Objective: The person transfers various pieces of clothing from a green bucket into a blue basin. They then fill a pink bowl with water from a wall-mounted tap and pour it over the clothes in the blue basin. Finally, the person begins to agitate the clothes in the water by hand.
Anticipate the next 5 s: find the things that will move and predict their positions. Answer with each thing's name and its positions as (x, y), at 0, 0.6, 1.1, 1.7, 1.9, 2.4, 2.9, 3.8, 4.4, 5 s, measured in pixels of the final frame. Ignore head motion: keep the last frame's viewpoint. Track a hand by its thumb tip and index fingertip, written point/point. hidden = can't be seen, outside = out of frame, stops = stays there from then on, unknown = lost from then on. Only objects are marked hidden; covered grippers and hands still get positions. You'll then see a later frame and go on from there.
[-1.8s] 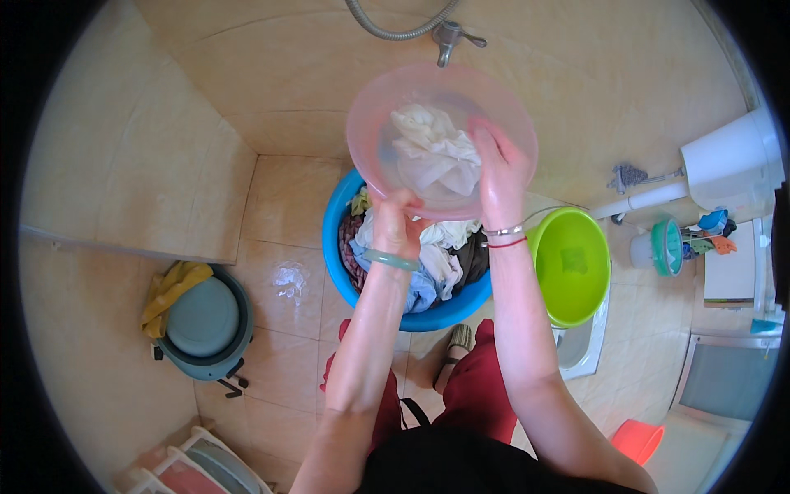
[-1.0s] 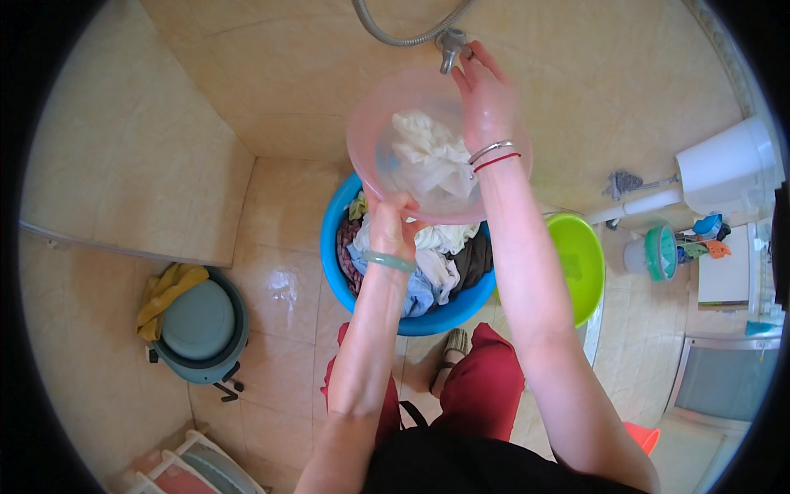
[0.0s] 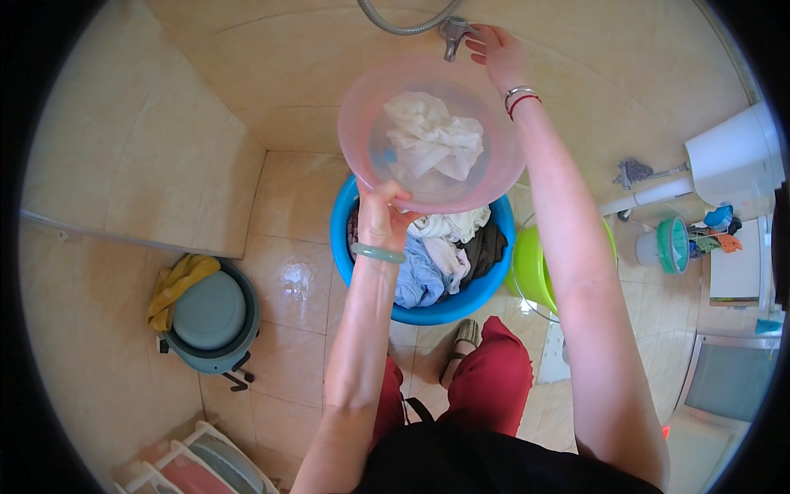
translucent pink bowl: (432, 133) (429, 135) (432, 140) (439, 149) (432, 160) (414, 208) (346, 281) (302, 311) (304, 303) (304, 303)
left hand: (402, 191)/(383, 156) (394, 191)/(379, 158) (399, 197)/(381, 160) (412, 204)/(392, 166) (403, 213)/(382, 177) (380, 260)/(359, 225) (316, 339)/(294, 313) (288, 346)/(273, 336) (297, 315)/(284, 303) (427, 211)/(420, 189)
right hand: (484, 26)/(470, 26) (499, 134)/(494, 128) (498, 179)/(501, 149) (505, 190)/(510, 157) (496, 201)/(503, 169) (460, 248)/(471, 216) (380, 313)/(385, 282) (322, 321)/(322, 306) (367, 291)/(366, 287) (436, 207)/(441, 189)

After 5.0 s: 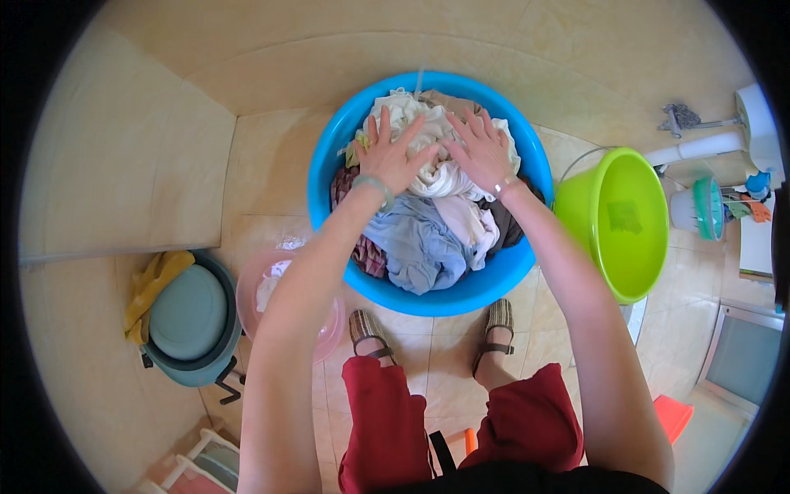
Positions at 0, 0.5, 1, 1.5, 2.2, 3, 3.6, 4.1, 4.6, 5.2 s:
small orange stool: (464, 440) (464, 440) (467, 444) (461, 446) (423, 454) stops
left hand: (435, 153)/(420, 119) (452, 159)/(435, 139) (423, 193)/(417, 166) (420, 278)/(423, 268) (382, 338)/(386, 337) (382, 336)/(387, 338) (353, 316)/(364, 318) (467, 364)/(460, 360) (473, 404)/(477, 404) (467, 347)/(469, 341)
right hand: (451, 147)/(454, 118) (461, 158)/(459, 144) (563, 360)/(557, 363) (560, 437)/(555, 440) (478, 303)/(463, 310) (450, 301)/(437, 300) (444, 340)/(432, 342) (457, 367)/(449, 371) (480, 405)/(471, 405) (491, 346)/(488, 334)

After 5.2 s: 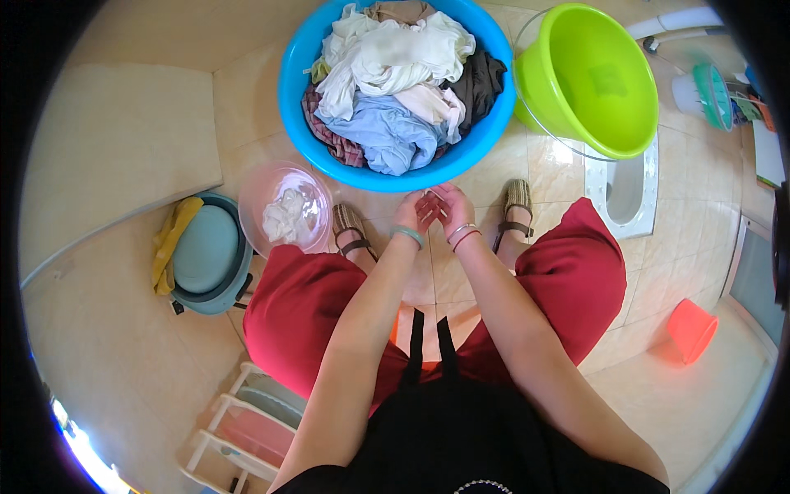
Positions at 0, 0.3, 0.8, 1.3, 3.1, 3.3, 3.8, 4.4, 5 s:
small orange stool: (431, 340) (431, 340) (431, 340) (434, 334) (420, 288) (446, 256) stops
left hand: (420, 193)/(423, 189) (412, 179)/(411, 171) (411, 189)/(412, 185) (435, 307)/(439, 314) (438, 240)/(433, 255) (424, 221)/(425, 223) (317, 293)/(361, 256) (313, 302)/(354, 259) (364, 157)/(395, 135)
right hand: (440, 188)/(438, 180) (431, 172)/(433, 165) (436, 187)/(429, 185) (436, 321)/(438, 327) (431, 259)/(437, 271) (426, 211)/(425, 217) (454, 287)/(404, 263) (485, 292)/(428, 261) (520, 138)/(465, 124)

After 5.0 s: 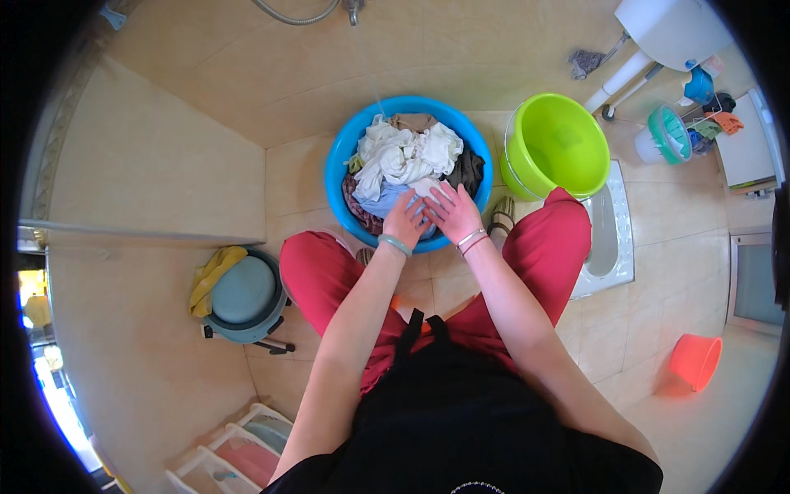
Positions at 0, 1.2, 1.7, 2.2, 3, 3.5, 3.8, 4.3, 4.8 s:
pile of mixed laundry: (409, 167) (409, 167) (395, 157) (393, 161) (391, 158) (401, 175) (397, 170) (398, 175) (400, 176)
left hand: (401, 192)/(412, 189) (385, 127)/(386, 126) (381, 133)/(379, 127) (383, 141)/(382, 139) (368, 134)/(366, 127) (375, 142)/(371, 136) (372, 150)/(377, 141) (359, 161)/(358, 155) (381, 138)/(376, 137)
right hand: (459, 185)/(440, 183) (402, 122)/(397, 125) (385, 129)/(385, 123) (391, 141)/(395, 140) (394, 126)/(394, 120) (396, 136)/(390, 131) (412, 141)/(407, 137) (412, 147)/(416, 149) (378, 136)/(384, 131)

